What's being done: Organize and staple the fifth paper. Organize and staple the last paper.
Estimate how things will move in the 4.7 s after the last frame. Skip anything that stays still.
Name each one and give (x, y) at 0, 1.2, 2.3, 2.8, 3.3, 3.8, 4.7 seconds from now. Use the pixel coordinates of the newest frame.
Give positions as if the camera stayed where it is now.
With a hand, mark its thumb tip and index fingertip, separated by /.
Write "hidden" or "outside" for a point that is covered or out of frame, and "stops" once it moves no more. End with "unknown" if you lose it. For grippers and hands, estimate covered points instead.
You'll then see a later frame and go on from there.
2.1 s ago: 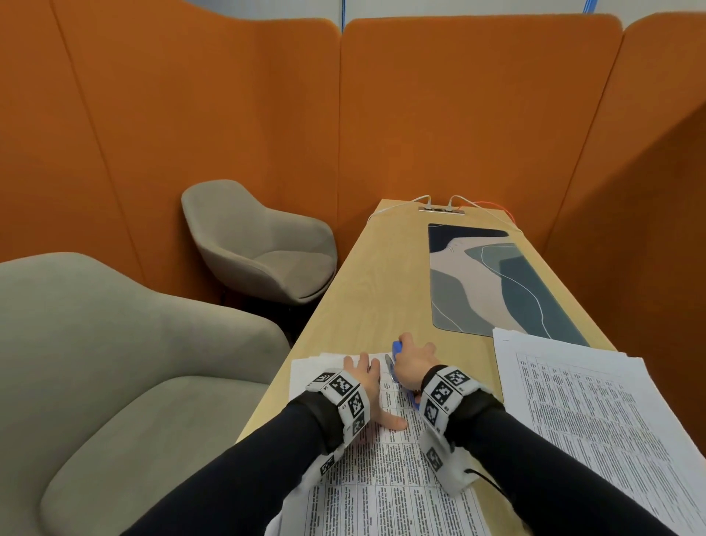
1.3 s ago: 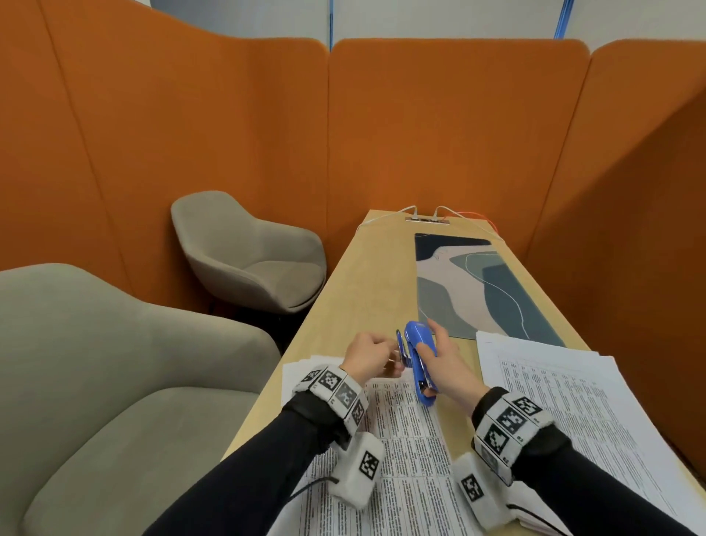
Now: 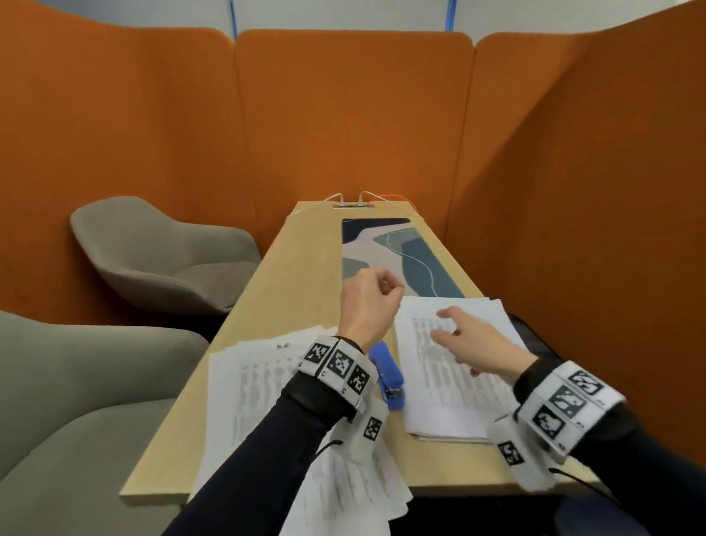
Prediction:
set of printed sheets marked H.R.: (281, 414) (281, 414) (316, 436) (312, 424) (315, 372) (301, 265) (290, 260)
left hand: (399, 290)/(407, 293) (628, 518)/(642, 521) (289, 372)/(278, 336) (288, 378)/(276, 333) (288, 266)/(298, 265) (240, 215)/(221, 208) (222, 213)/(222, 206)
right hand: (433, 326)/(438, 308) outside (355, 365)/(354, 371) (338, 362)/(348, 349) (355, 311)/(356, 292) (356, 230)/(348, 214) (335, 204)/(325, 194)

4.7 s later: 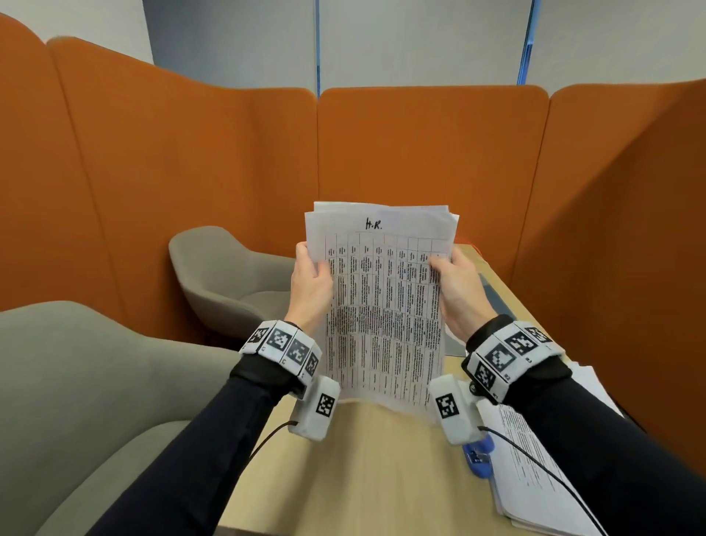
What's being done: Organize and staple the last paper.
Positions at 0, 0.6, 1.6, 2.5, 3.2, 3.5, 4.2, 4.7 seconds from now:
set of printed sheets marked H.R.: (381, 307) (374, 318) (376, 314) (376, 312) (375, 313) (376, 313) (377, 416) (381, 448)
left hand: (321, 258)/(322, 251) (315, 266)/(306, 255) (316, 234)/(312, 219) (323, 226)/(328, 211) (322, 237)/(327, 211) (323, 234)/(329, 221) (320, 303)/(330, 294) (309, 370)/(312, 356)
right hand: (430, 257)/(418, 246) (414, 273)/(413, 260) (423, 274)/(416, 269) (416, 267)/(414, 257) (422, 281)/(416, 263) (413, 287)/(412, 273) (421, 361)/(409, 357) (422, 400)/(413, 393)

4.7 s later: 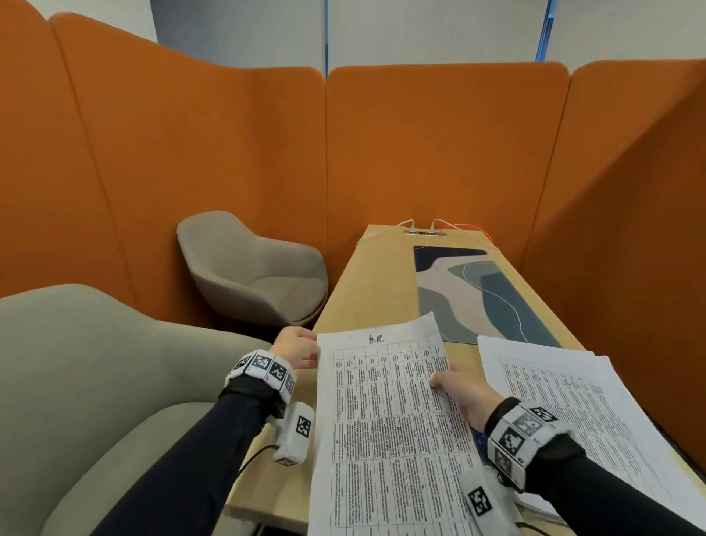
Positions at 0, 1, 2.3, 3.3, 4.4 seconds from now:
blue stapler: (481, 442) (439, 337) (341, 295) (480, 378) (673, 411)
set of printed sheets marked H.R.: (392, 433) (383, 446) (385, 441) (381, 411) (567, 433)
left hand: (319, 355)/(322, 341) (310, 363)/(315, 354) (348, 344)/(350, 332) (336, 290)/(340, 293) (517, 390)/(509, 390)
right hand: (434, 387)/(425, 379) (452, 333)/(460, 346) (349, 292)/(351, 319) (456, 343)/(443, 372) (612, 369)/(633, 409)

